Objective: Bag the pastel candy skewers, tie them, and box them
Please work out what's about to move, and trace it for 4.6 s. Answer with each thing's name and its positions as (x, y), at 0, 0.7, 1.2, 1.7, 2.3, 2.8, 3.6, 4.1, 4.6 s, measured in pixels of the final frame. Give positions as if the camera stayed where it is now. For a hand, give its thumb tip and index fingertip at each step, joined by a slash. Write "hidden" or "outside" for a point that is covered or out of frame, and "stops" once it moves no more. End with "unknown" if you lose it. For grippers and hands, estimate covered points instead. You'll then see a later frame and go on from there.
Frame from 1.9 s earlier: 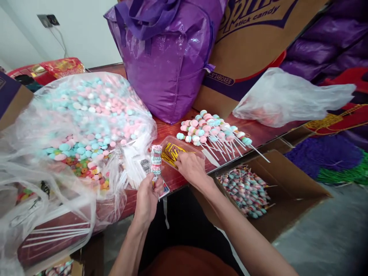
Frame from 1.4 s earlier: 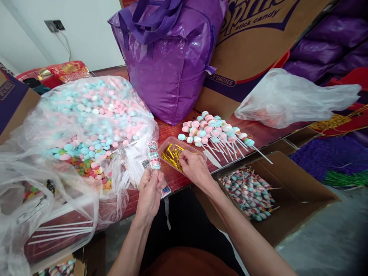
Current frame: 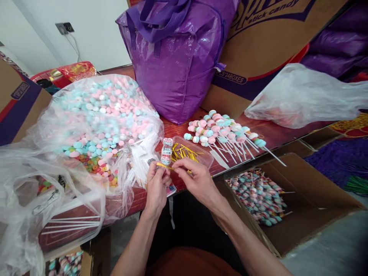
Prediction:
wrapped pastel candy skewer: (167, 153) (173, 154) (179, 159) (183, 162) (172, 157) (170, 159) (156, 163) (295, 174) hidden
gold twist tie: (166, 166) (167, 169) (179, 178) (175, 179) (174, 174) (169, 180) (168, 177) (295, 201) hidden
clear printed candy wrapper: hidden hidden (153, 167) (153, 167) (153, 167) (153, 167) (154, 173) (154, 175) (161, 177)
left hand: (167, 166)/(163, 167) (172, 167)/(168, 174) (179, 176)/(175, 181) (178, 176)/(177, 174) (176, 175)/(171, 174) (161, 168)/(174, 169) (171, 175)/(174, 173) (153, 170)/(154, 166) (154, 165)/(155, 170)
right hand: (177, 168)/(172, 169) (178, 172)/(174, 177) (181, 174)/(182, 179) (178, 173)/(180, 178) (180, 177)/(172, 176) (177, 175)/(175, 181) (174, 182)/(166, 186) (283, 196)/(281, 203) (223, 193)/(220, 187)

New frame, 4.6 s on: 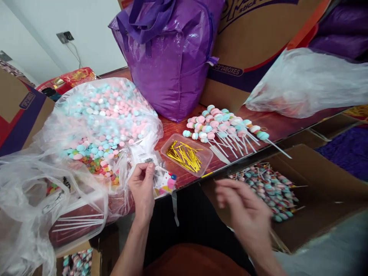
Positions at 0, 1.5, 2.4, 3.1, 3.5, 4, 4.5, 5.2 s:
clear printed candy wrapper: (159, 175) (174, 170) (165, 157) (155, 156) (152, 156) (156, 161) stops
pastel candy skewer: hidden hidden hidden hidden (186, 157) (183, 167) (176, 169) (170, 170)
left hand: (151, 164)/(153, 168) (161, 163)/(165, 175) (153, 156)/(152, 167) (141, 156)/(143, 159) (142, 157)/(143, 159) (146, 155)/(145, 160) (146, 156)/(149, 161) (154, 157)/(159, 158)
right hand: (220, 188)/(217, 182) (187, 164)/(193, 181) (178, 150)/(184, 166) (208, 119)/(205, 123) (209, 168)/(203, 167) (206, 175)/(200, 176) (198, 175)/(191, 179) (187, 178)/(187, 190)

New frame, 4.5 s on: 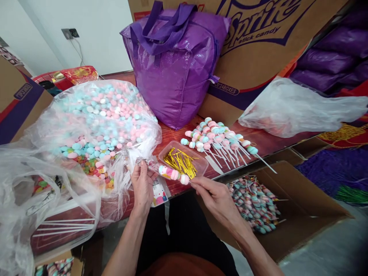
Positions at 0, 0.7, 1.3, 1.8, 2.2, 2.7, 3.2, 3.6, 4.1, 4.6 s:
pastel candy skewer: (174, 175) (168, 176) (165, 173) (166, 174) (164, 173) (166, 173) (161, 172) (160, 170) (158, 168) (153, 166)
left hand: (147, 160)/(148, 165) (154, 162)/(158, 163) (166, 169)/(169, 170) (165, 167)/(169, 171) (161, 164)/(164, 166) (164, 166)/(166, 167) (157, 164)/(159, 165) (162, 166)/(164, 168) (164, 170)/(168, 170) (162, 174)/(164, 170)
right hand: (195, 183)/(188, 186) (185, 185)/(184, 197) (174, 181)/(174, 191) (178, 181)/(181, 193) (170, 182)/(173, 185) (172, 180)/(174, 186) (174, 187)/(175, 198) (174, 184)/(175, 197) (169, 189)/(168, 201) (164, 186)/(163, 196)

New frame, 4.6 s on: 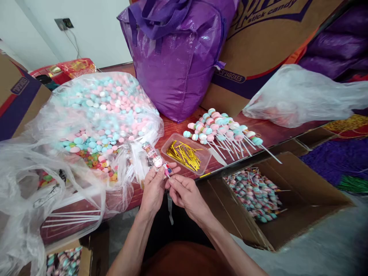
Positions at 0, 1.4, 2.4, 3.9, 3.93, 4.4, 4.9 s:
clear printed candy wrapper: (155, 157) (147, 155) (166, 153) (177, 156) (173, 155) (168, 152) (167, 153)
pastel candy skewer: (156, 159) (148, 156) (165, 155) (176, 157) (173, 156) (168, 152) (167, 154)
gold twist tie: hidden hidden (159, 169) (172, 172) (170, 170) (170, 168) (171, 177)
left hand: (166, 166)/(168, 163) (155, 167)/(157, 165) (164, 165)/(158, 167) (173, 169)/(174, 170) (173, 169)/(172, 170) (171, 167)/(167, 168) (160, 161)/(171, 163)
right hand: (167, 178)/(167, 188) (175, 147)/(174, 149) (166, 172)/(167, 176) (174, 170)/(179, 177) (175, 169)/(178, 176) (175, 172)/(166, 172) (177, 169)/(173, 175)

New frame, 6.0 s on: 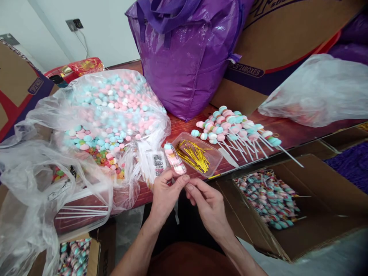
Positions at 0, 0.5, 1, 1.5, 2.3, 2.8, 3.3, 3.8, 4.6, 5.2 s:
clear printed candy wrapper: (175, 159) (325, 193) hidden hidden hidden hidden hidden hidden hidden hidden
pastel candy skewer: (175, 160) (322, 194) hidden hidden hidden hidden hidden hidden hidden hidden
gold twist tie: (185, 179) (307, 201) hidden hidden hidden hidden hidden hidden hidden hidden
clear printed candy wrapper: (159, 163) (160, 169) (176, 168) (175, 168) (186, 168) (186, 166) (187, 159) (188, 144) (170, 145) (173, 154)
pastel candy skewer: hidden hidden hidden hidden hidden hidden hidden hidden (207, 147) (197, 164)
left hand: (186, 174)/(187, 177) (158, 163)/(158, 166) (167, 160)/(164, 163) (166, 162)/(163, 166) (172, 168)/(183, 176) (179, 162)/(176, 169) (173, 155)/(169, 160) (172, 141)/(168, 149) (157, 142)/(156, 149) (161, 147)/(160, 153)
right hand: (189, 183)/(183, 185) (297, 193)/(296, 199) (186, 181)/(186, 174) (182, 177)/(180, 172) (191, 168)/(191, 176) (195, 165)/(202, 182) (201, 157)/(208, 176) (211, 133)/(214, 146) (226, 161)/(218, 161) (220, 173)/(213, 175)

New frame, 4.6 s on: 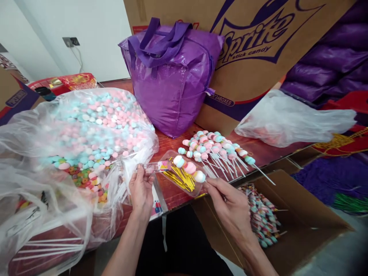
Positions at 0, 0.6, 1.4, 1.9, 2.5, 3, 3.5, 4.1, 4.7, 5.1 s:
clear printed candy wrapper: (155, 167) (157, 177) (159, 177) (157, 176) (158, 177) (158, 177) (158, 175) (160, 178) (156, 173) (142, 175)
pastel candy skewer: (190, 169) (181, 186) (177, 185) (174, 187) (175, 185) (172, 187) (169, 185) (164, 182) (157, 175) (143, 177)
left hand: (143, 163)/(142, 168) (146, 168)/(146, 173) (146, 170)/(147, 173) (143, 171)/(145, 175) (145, 170)/(149, 172) (160, 172)/(163, 173) (159, 172)/(166, 173) (161, 173)/(166, 174) (168, 185)/(172, 183) (151, 193)/(154, 187)
right hand: (207, 184)/(200, 183) (202, 195)/(196, 197) (195, 196)/(195, 207) (191, 199)/(198, 214) (193, 198)/(190, 206) (186, 200)/(193, 216) (180, 198)/(188, 215) (180, 204)/(180, 218) (166, 200)/(163, 202) (156, 204)/(160, 225)

